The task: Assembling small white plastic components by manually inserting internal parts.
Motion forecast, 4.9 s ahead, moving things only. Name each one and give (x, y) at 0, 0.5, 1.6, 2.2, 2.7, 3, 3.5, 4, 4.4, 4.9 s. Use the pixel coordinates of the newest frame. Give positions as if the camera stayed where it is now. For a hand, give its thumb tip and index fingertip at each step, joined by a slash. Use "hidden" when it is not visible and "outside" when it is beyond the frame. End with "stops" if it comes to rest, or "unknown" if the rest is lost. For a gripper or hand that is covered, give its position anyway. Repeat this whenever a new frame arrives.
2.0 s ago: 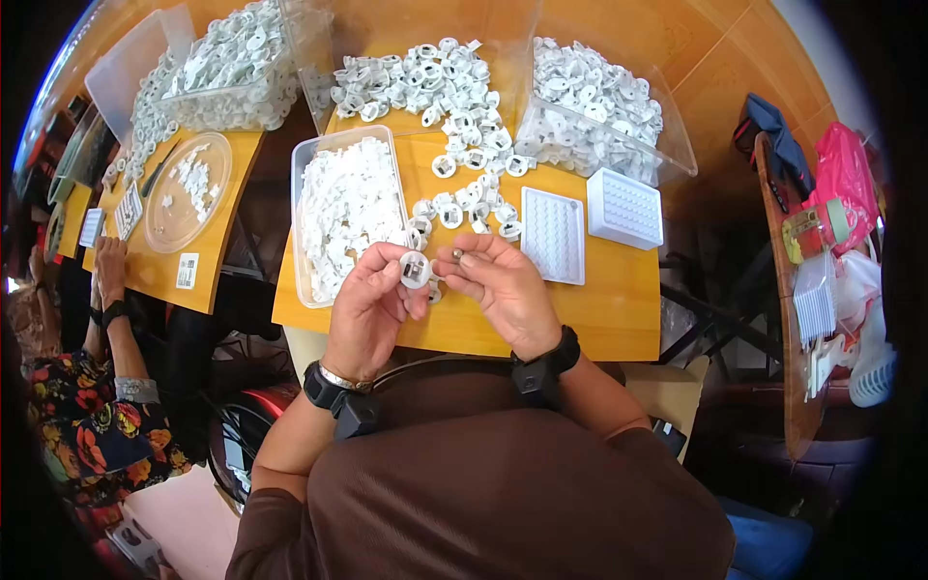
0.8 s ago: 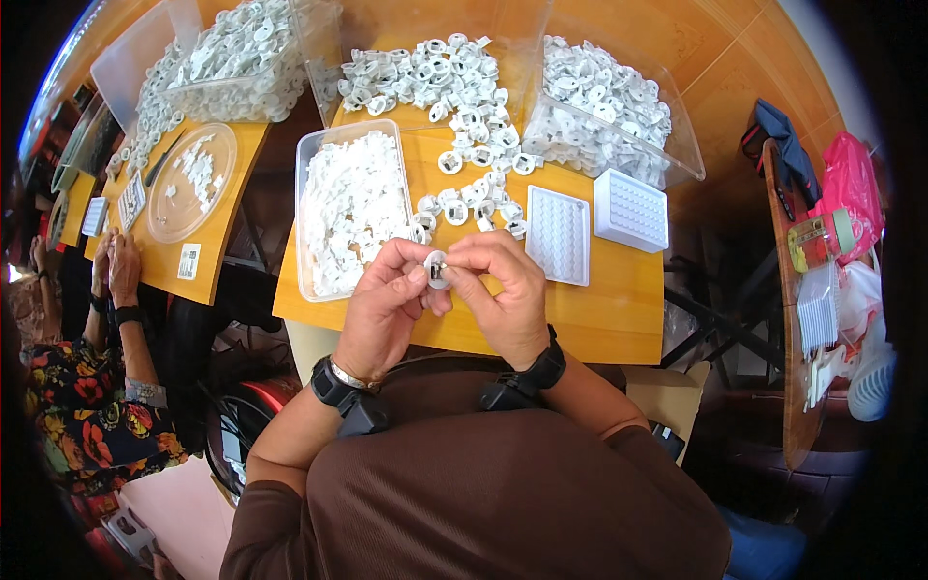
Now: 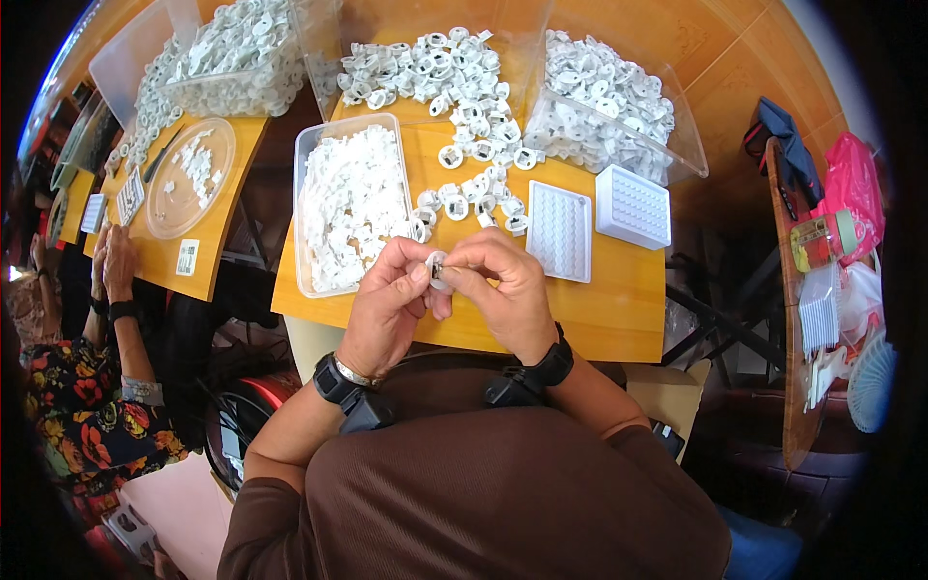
white round plastic housing: (438, 270) (442, 273) (442, 274) (438, 269) (311, 227) (297, 233) (308, 240) (353, 250) (360, 252) (367, 257)
small white plastic cover: hidden hidden hidden hidden hidden hidden (368, 205) (387, 220) (391, 247) (400, 222)
left hand: (425, 267)/(436, 261) (429, 272)/(441, 266) (424, 269)/(440, 265) (426, 266)/(436, 260) (287, 229)/(307, 222) (271, 235)/(293, 226) (281, 242)/(303, 235) (326, 245)/(347, 239) (332, 248)/(356, 241) (336, 251)/(361, 241)
right hand: (450, 274)/(453, 270) (452, 270)/(458, 265) (458, 263)/(456, 259) (446, 261)/(441, 246) (432, 240)/(428, 233) (367, 236)/(369, 230) (371, 210)/(371, 215) (397, 226)/(382, 213) (399, 244)/(374, 225) (403, 227)/(395, 208)

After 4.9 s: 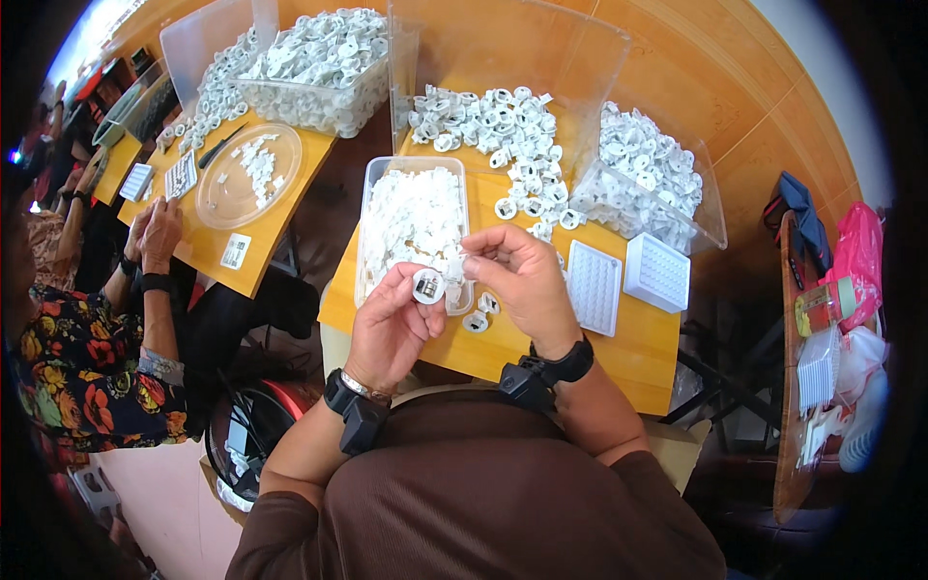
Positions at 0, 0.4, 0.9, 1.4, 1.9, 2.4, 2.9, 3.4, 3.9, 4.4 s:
white round plastic housing: (428, 286) (435, 293) (443, 298) (448, 295) (461, 292) (467, 293) (468, 296) (455, 301) (442, 310) (471, 298)
small white plastic cover: (464, 260) (440, 289) (445, 296) (448, 295) (461, 292) (467, 293) (468, 296) (455, 301) (442, 310) (471, 298)
left hand: (401, 276)/(424, 271) (416, 282)/(436, 280) (424, 286)/(440, 285) (426, 287)/(447, 279) (453, 308)/(463, 272) (451, 310)/(464, 278) (451, 315)/(462, 281) (450, 305)/(455, 296) (431, 312)/(441, 303) (442, 313)/(447, 283)
right hand: (466, 265)/(461, 247) (449, 288)/(444, 278) (455, 288)/(448, 279) (459, 299)/(460, 281) (475, 287)/(472, 277) (475, 299)/(474, 286) (473, 301)/(475, 291) (469, 311)/(461, 294) (457, 323)/(450, 297) (489, 297)/(481, 284)

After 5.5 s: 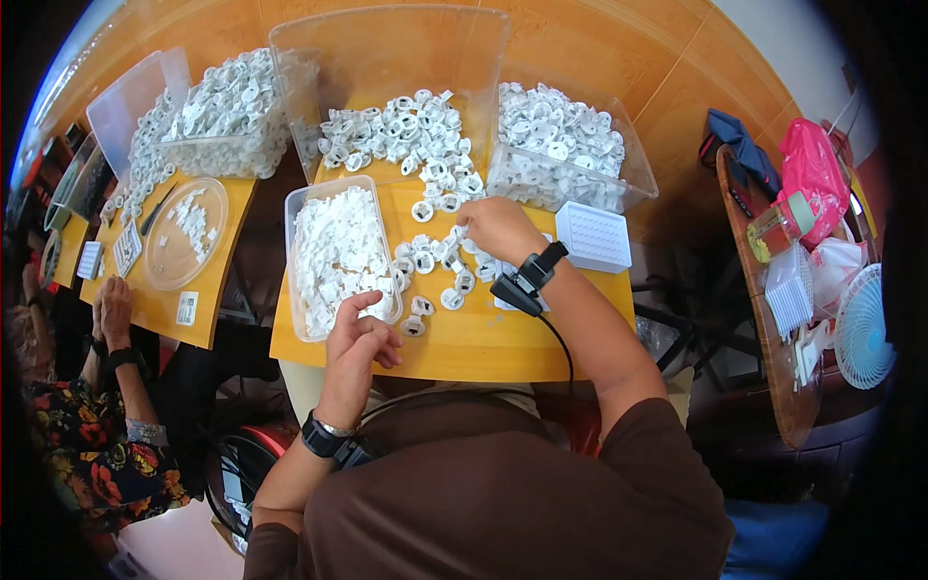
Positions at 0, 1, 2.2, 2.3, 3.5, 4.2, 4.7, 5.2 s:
empty white battery tray: (522, 283) (522, 283) (522, 283) (522, 283) (527, 264) (627, 231) (610, 237) (610, 235)
left hand: (378, 331)/(381, 299) (392, 323)/(401, 301) (372, 326)/(381, 306) (372, 326)/(381, 307) (373, 328)/(385, 309) stops
right hand: (474, 226)/(465, 226) (543, 239)/(542, 239) (550, 238)/(547, 244) (549, 238)/(546, 244) (521, 317)/(518, 305) (608, 285)/(610, 282) (581, 238)/(578, 237) (569, 228)/(566, 228)

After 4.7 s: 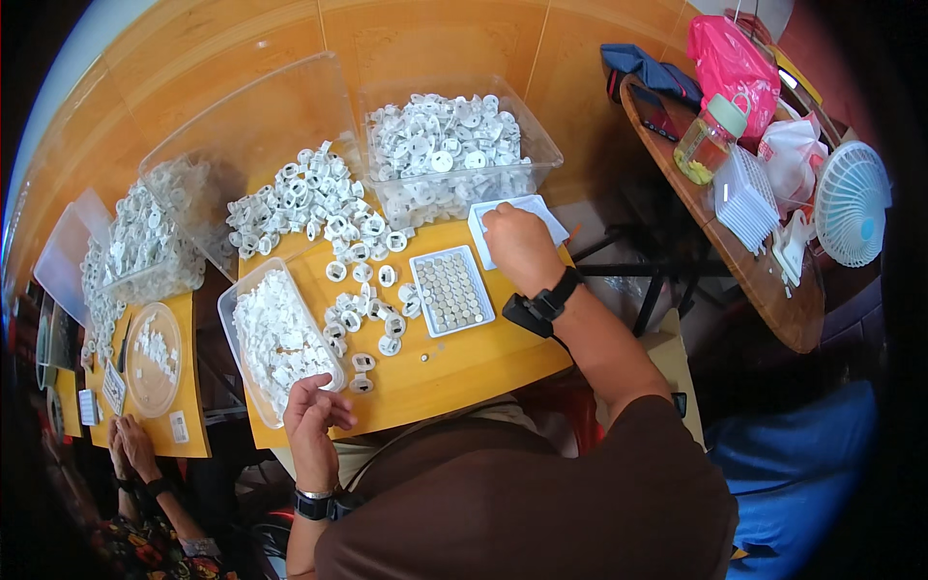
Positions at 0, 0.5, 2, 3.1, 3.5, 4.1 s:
white round plastic housing: hidden hidden (383, 282) (368, 371) (376, 371) (386, 386)
empty white battery tray: (525, 225) (524, 222) (495, 235) stops
left hand: (322, 398)/(329, 381) (326, 395)/(334, 379) (330, 401)/(341, 381) (341, 373)/(361, 356) (356, 377)/(366, 358) (366, 384)/(384, 372)
right hand: (498, 236)/(496, 235) (484, 230)/(481, 231) (400, 284)/(402, 281) (390, 361)/(379, 351) (386, 367)/(384, 357) (400, 361)/(384, 349)

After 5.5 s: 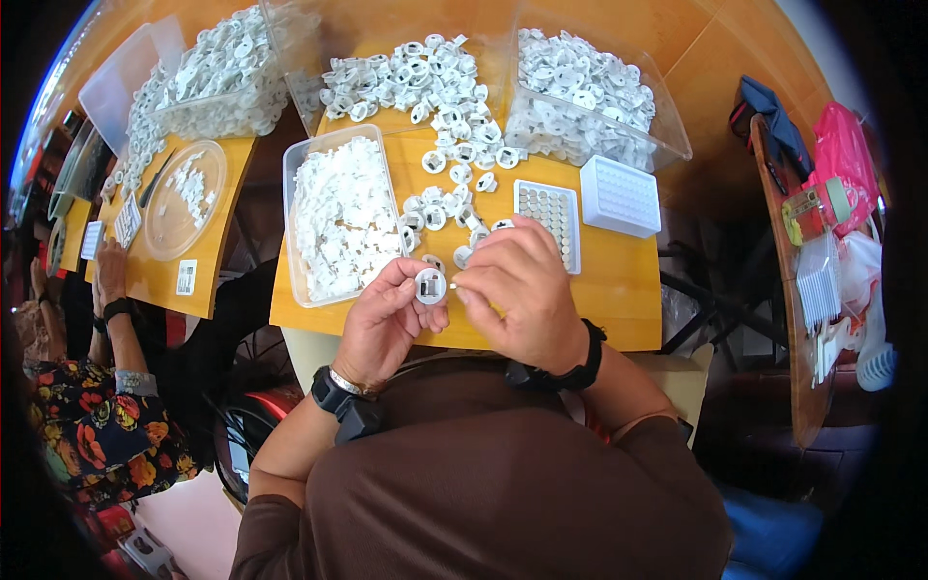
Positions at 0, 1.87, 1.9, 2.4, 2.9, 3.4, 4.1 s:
white round plastic housing: (429, 286) (435, 290) (436, 291) (435, 297) (425, 296) (386, 282) (306, 274)
silver button battery: hidden (463, 275) (456, 281) (438, 294) (426, 294) (390, 278) hidden
left hand: (408, 280)/(431, 274) (413, 280)/(431, 279) (414, 279)/(432, 278) (419, 287)/(434, 287) (408, 285)/(428, 286) (367, 276)/(385, 274) (283, 274)/(302, 267)
right hand: (469, 292)/(472, 282) (486, 271)/(487, 264) (473, 281)/(473, 275) (448, 294)/(453, 286) (430, 289)/(436, 279) (389, 272)/(395, 264) (383, 249)/(384, 248)

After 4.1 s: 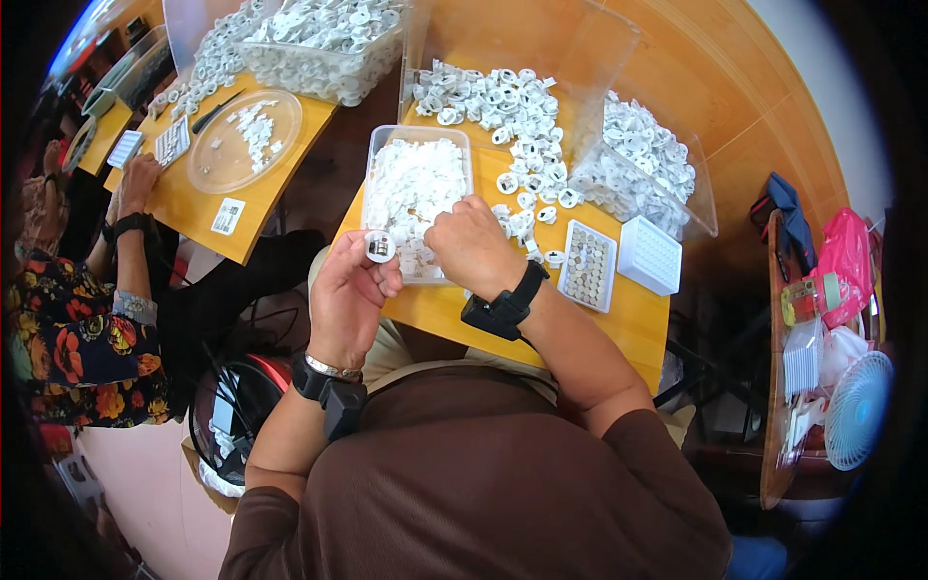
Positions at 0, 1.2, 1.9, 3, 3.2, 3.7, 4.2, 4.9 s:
white round plastic housing: (378, 246) (447, 266) (447, 264) (465, 260) (467, 261) (458, 261) (468, 268) (474, 268)
small white plastic cover: hidden (449, 263) (449, 262) (465, 260) (467, 261) (458, 260) (468, 266) (474, 268)
left hand: (356, 240)/(375, 239) (431, 251)/(445, 253) (430, 250)/(445, 252) (457, 272)/(469, 242) (462, 276)/(471, 245) (452, 265)/(465, 248) (459, 270)/(470, 260) (460, 284)/(473, 248)
right hand: (440, 248)/(441, 247) (463, 258)/(460, 251) (464, 262)/(464, 260) (475, 260)/(480, 248) (475, 259)/(484, 252) (470, 269)/(474, 259) (475, 275)/(482, 268) (483, 273)/(487, 258)

